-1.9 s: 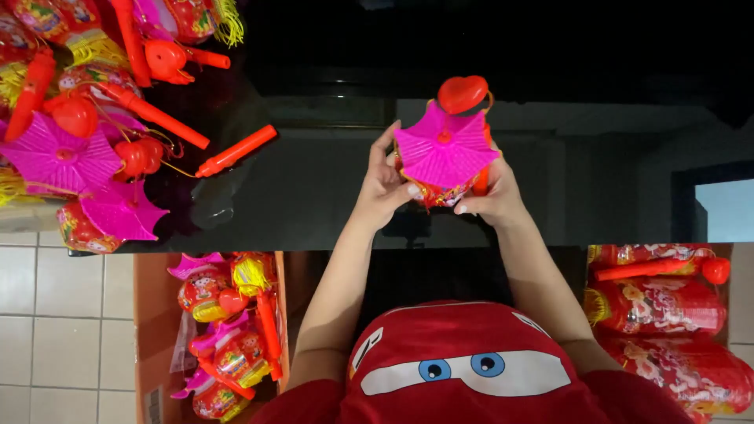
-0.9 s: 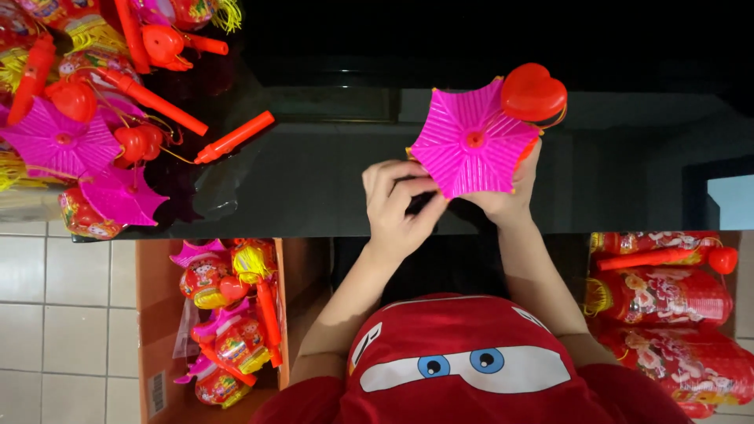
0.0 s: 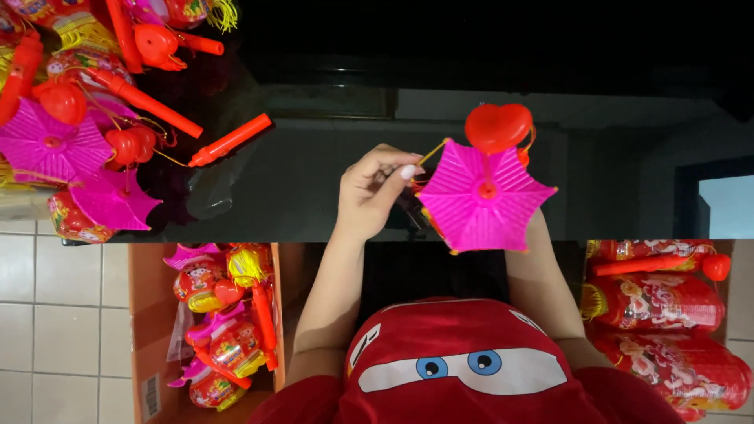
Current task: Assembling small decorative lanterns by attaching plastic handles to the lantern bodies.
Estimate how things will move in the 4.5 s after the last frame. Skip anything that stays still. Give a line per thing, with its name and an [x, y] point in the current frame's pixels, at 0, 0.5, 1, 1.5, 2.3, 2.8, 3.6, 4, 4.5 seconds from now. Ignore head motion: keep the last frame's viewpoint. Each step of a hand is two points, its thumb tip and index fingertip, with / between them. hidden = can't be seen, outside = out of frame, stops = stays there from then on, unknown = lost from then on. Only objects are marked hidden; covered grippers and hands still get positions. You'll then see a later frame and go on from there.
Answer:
red lantern with pink roof: [483, 198] [408, 156] [405, 158] [395, 147] [358, 168] stops
red plastic lantern handle: [522, 158] [479, 166] [485, 166] [479, 162] [477, 190] [468, 187] [469, 186] [472, 188] [474, 191]
left hand: [411, 169]/[417, 157] [430, 196]/[405, 151] [408, 183]/[396, 147] [408, 148]/[377, 131] [469, 194]/[467, 163] [455, 183]/[453, 159] [436, 175]/[440, 155] stops
right hand: [457, 216]/[482, 138] [501, 179]/[469, 148] [493, 163]/[464, 173] [479, 169]/[465, 140] [485, 206]/[478, 175] [502, 203]/[488, 200] [494, 213]/[505, 188] [493, 207]/[504, 192] [486, 212]/[500, 190]

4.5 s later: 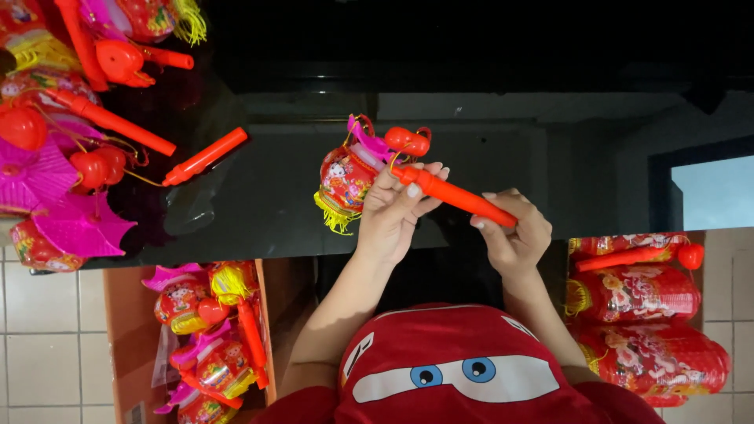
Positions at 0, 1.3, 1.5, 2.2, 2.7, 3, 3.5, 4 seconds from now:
red plastic lantern handle: [457, 197] [457, 189] [454, 187] [433, 233] [451, 98] [507, 120] [439, 191] [467, 103]
blue and white battery: hidden hidden hidden hidden [427, 183] [417, 175] [423, 167] [451, 88]
left hand: [420, 186]/[420, 163] [418, 178]/[419, 158] [415, 173]/[416, 154] [387, 131]/[411, 140] [409, 136]/[434, 129] [395, 131]/[430, 118] [417, 139]/[423, 143] [387, 132]/[396, 130]
right hand: [470, 217]/[483, 195] [487, 222]/[483, 177] [479, 205]/[481, 183] [440, 254]/[429, 253] [451, 54]/[449, 72] [503, 86]/[512, 89] [421, 188]/[421, 158] [453, 102]/[460, 90]

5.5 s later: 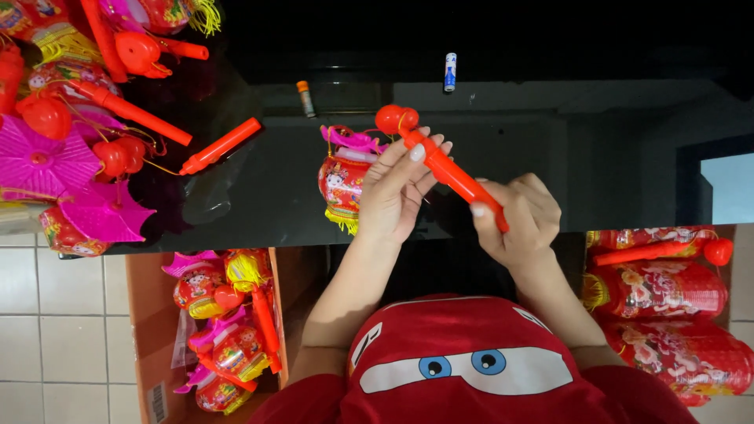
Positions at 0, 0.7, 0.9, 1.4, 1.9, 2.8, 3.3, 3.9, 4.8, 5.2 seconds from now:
red lantern with pink roof: [345, 179] [345, 179] [345, 179] [345, 179] [345, 179] [345, 179] [297, 216] [122, 374] [161, 364] [161, 364]
red plastic lantern handle: [459, 181] [454, 174] [454, 173] [461, 177] [458, 174] [449, 176] [377, 169] [184, 316] hidden hidden
black and orange battery: [306, 99] [306, 99] [306, 99] [306, 99] [306, 99] [306, 99] [306, 99] [306, 99] [306, 99] [263, 93]
left hand: [421, 150]/[424, 130] [415, 149]/[416, 128] [411, 150]/[411, 129] [419, 157]/[419, 134] [422, 156]/[420, 133] [443, 188]/[436, 152] [354, 228]/[288, 186] [152, 369]/[108, 376] [128, 172]/[44, 174] [119, 62]/[18, 17]
right hand: [472, 204]/[478, 186] [473, 202]/[482, 181] [456, 205]/[487, 171] [458, 208]/[494, 177] [469, 196]/[483, 178] [486, 191]/[472, 190] [399, 184]/[386, 191] [210, 329]/[218, 331] [252, 152]/[233, 126] [269, 146]/[265, 115]

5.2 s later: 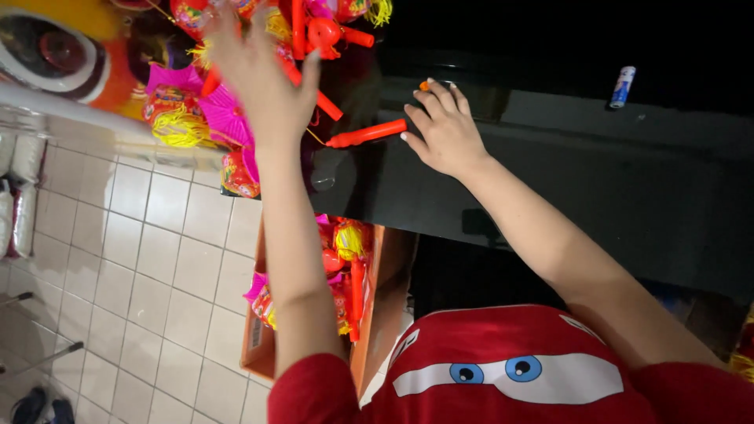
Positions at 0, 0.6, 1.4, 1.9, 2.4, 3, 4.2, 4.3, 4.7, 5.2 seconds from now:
black and orange battery: [425, 87] [436, 88] [440, 94] stops
red lantern with pink roof: hidden hidden outside [538, 50] [593, 180] [669, 150] [616, 141] [611, 139] [628, 169] [653, 199]
red plastic lantern handle: hidden hidden hidden [442, 2] [514, 147] [577, 121] [559, 102] [555, 104] [556, 121] [572, 155]
left hand: [314, 47]/[261, 5] outside outside [444, 34]/[442, 6] [503, 167]/[548, 138] [636, 216]/[583, 74] [591, 182]/[576, 64] [584, 189]/[573, 66] [584, 227]/[570, 86] [587, 256]/[589, 148]
right hand: [404, 136]/[408, 107] [418, 129]/[425, 107] [421, 126]/[427, 99] [484, 135]/outside [560, 228]/[609, 134] [600, 221]/[718, 137] [579, 222]/[547, 214] [586, 230]/[563, 215] [688, 200]/[697, 197] [607, 269]/[740, 135]

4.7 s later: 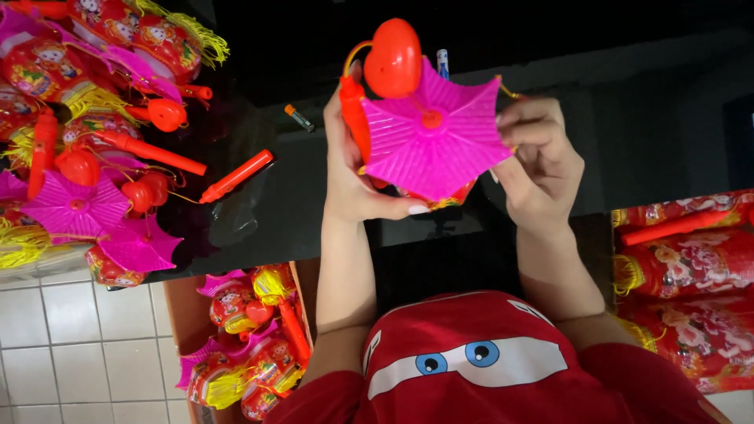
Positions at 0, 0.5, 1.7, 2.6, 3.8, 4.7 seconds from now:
red lantern with pink roof: [434, 139] [466, 158] [471, 152] [387, 156] [403, 54] [384, 57]
red plastic lantern handle: [355, 115] [391, 140] [349, 150] [335, 176] [305, 79] [296, 71]
left hand: [422, 202]/[353, 80] [439, 227]/[403, 128] [395, 155]/[390, 146] [394, 178]/[367, 150] [339, 79]/[342, 71] [347, 96]/[316, 36]
right hand: [489, 150]/[496, 145] [455, 232]/[503, 83] [498, 141]/[486, 79] [402, 178]/[409, 120] [407, 96]/[421, 5] [416, 40]/[361, 66]

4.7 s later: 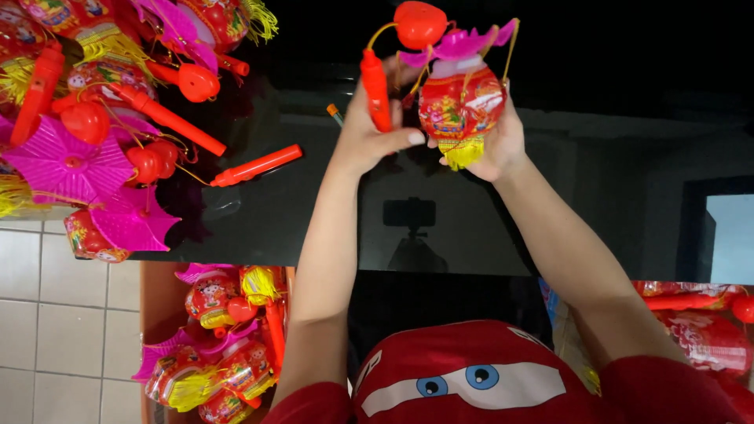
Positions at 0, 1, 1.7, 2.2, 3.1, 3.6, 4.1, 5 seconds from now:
red lantern with pink roof: [462, 97] [427, 82] [443, 90] [421, 69] [438, 114] stops
red plastic lantern handle: [376, 92] [363, 97] [393, 122] [378, 120] [374, 103] [417, 106] [426, 107] [429, 109]
left hand: [424, 131]/[406, 61] [420, 111]/[387, 60] [445, 144]/[407, 70] [431, 128]/[382, 64] [361, 79]/[395, 77] [401, 100]/[413, 77] [387, 93]/[405, 71] [388, 92]/[400, 73]
right hand: [502, 89]/[434, 98] [453, 124]/[459, 120] [469, 116]/[481, 100] [468, 115]/[478, 109] [442, 132]/[468, 75] [451, 139]/[458, 148] [482, 126]/[471, 145] [450, 140]/[466, 111]

